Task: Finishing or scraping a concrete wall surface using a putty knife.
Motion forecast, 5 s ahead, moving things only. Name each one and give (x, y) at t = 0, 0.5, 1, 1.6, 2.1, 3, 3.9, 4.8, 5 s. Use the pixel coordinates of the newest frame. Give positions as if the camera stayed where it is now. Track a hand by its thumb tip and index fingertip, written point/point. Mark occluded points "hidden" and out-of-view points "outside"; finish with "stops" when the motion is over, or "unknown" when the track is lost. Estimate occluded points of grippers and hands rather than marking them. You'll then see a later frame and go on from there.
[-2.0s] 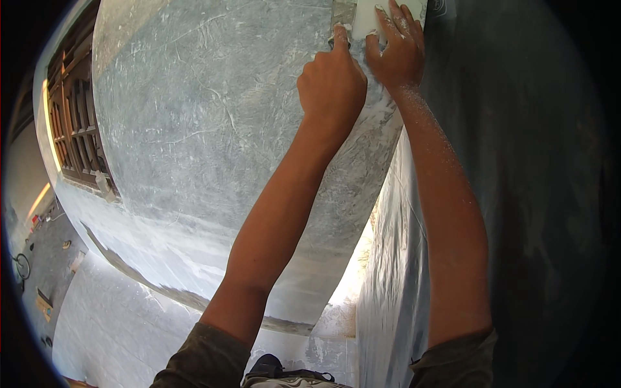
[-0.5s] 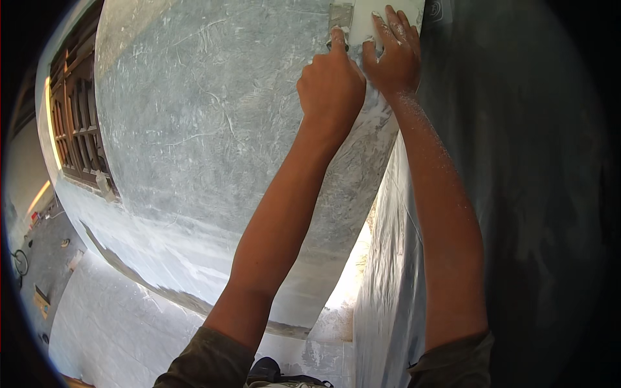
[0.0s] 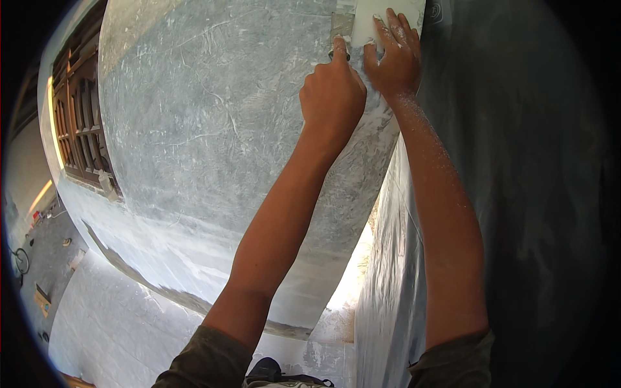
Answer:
metal putty knife with dark handle: (342, 33) (339, 21) (339, 17) (340, 28) (332, 42) (336, 45) (337, 20) (339, 31) (340, 14)
left hand: (348, 68)/(337, 43) (347, 55)/(337, 31) (345, 50)/(335, 27) (343, 65)/(334, 41) (336, 82)/(327, 55) (341, 91)/(331, 59) (339, 54)/(333, 28) (343, 65)/(334, 39) (345, 48)/(336, 24)

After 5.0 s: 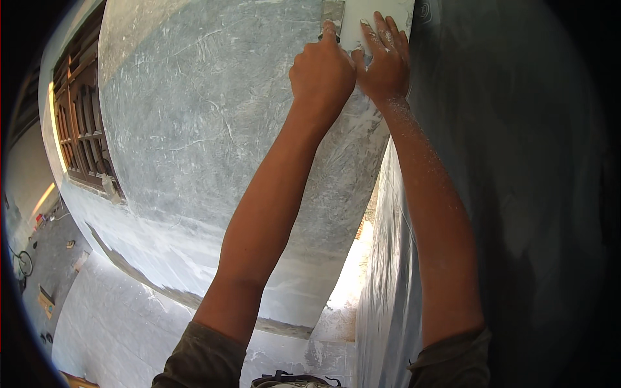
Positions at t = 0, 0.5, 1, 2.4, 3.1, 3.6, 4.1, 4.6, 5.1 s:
metal putty knife with dark handle: (332, 19) (332, 24) (331, 33) (331, 11) (332, 13) (336, 12) (338, 23) (334, 15) (336, 1)
left hand: (338, 53)/(329, 28) (339, 58)/(329, 34) (339, 66)/(328, 42) (337, 42)/(326, 18) (337, 49)/(328, 23) (343, 46)/(332, 24) (344, 53)/(334, 30) (341, 47)/(331, 23) (340, 31)/(330, 8)

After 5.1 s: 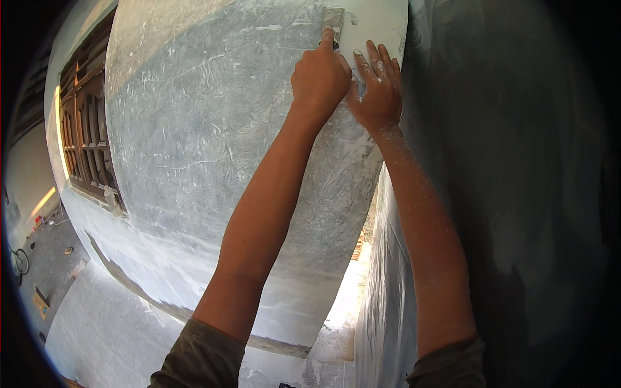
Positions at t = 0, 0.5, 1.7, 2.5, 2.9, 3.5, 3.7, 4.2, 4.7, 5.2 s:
metal putty knife with dark handle: (332, 26) (333, 29) (337, 14) (335, 9) (335, 11) (332, 21) (332, 19) (336, 34) (336, 20) outside
left hand: (336, 57)/(327, 33) (336, 58)/(327, 35) (345, 42)/(332, 21) (343, 36)/(329, 17) (342, 38)/(329, 18) (339, 53)/(328, 32) (337, 47)/(327, 27) (344, 61)/(330, 40) (344, 49)/(332, 27) (346, 25)/(335, 3)

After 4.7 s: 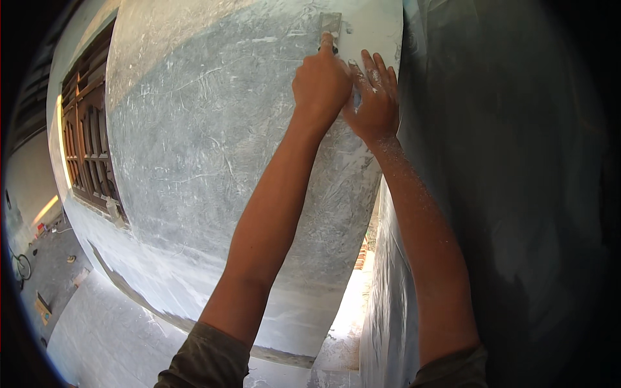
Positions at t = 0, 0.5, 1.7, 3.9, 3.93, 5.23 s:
metal putty knife with dark handle: (330, 30) (331, 5) outside (326, 75) (325, 78) (327, 90)
left hand: (339, 60)/(326, 38) (340, 35)/(328, 13) (346, 26)/(332, 8) (312, 74)/(315, 45) (313, 75)/(315, 46) (314, 82)/(315, 43)
right hand: (350, 90)/(352, 65) (348, 91)/(350, 65) (350, 91)/(352, 65) (319, 109)/(336, 89) (318, 113)/(335, 93) (325, 125)/(337, 104)

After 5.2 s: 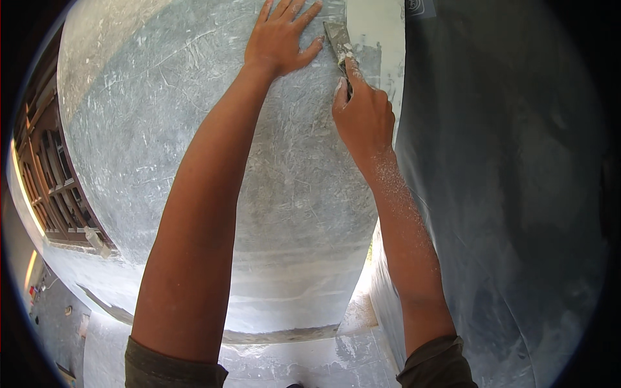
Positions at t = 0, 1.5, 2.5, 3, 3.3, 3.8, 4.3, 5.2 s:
metal putty knife with dark handle: (342, 47) (346, 33) (343, 31) (340, 33) (338, 36) (350, 19) (349, 7) (347, 22)
right hand: (344, 80)/(350, 60) (347, 64)/(353, 44) (349, 62)/(354, 41) (347, 62)/(354, 42) (346, 65)/(354, 45) (350, 50)/(358, 30) (351, 41)/(359, 24) (351, 49)/(359, 30)

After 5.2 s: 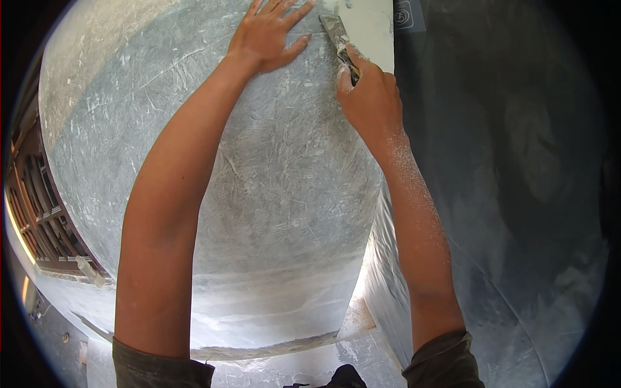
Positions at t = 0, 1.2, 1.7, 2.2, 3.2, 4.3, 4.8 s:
metal putty knife with dark handle: (339, 39) (338, 26) (349, 6) (339, 16) (338, 15) (337, 19) (329, 25)
left hand: (307, 36)/(307, 2) (305, 36)/(303, 1) (309, 37)/(307, 3) (304, 37)/(302, 4) (301, 31)/(299, 0) (299, 29)/outside (294, 31)/outside
right hand: (343, 67)/(350, 46) (346, 52)/(353, 32) (347, 37)/(355, 17) (343, 47)/(350, 28) (344, 54)/(349, 33) (343, 55)/(347, 35) (337, 59)/(341, 36)

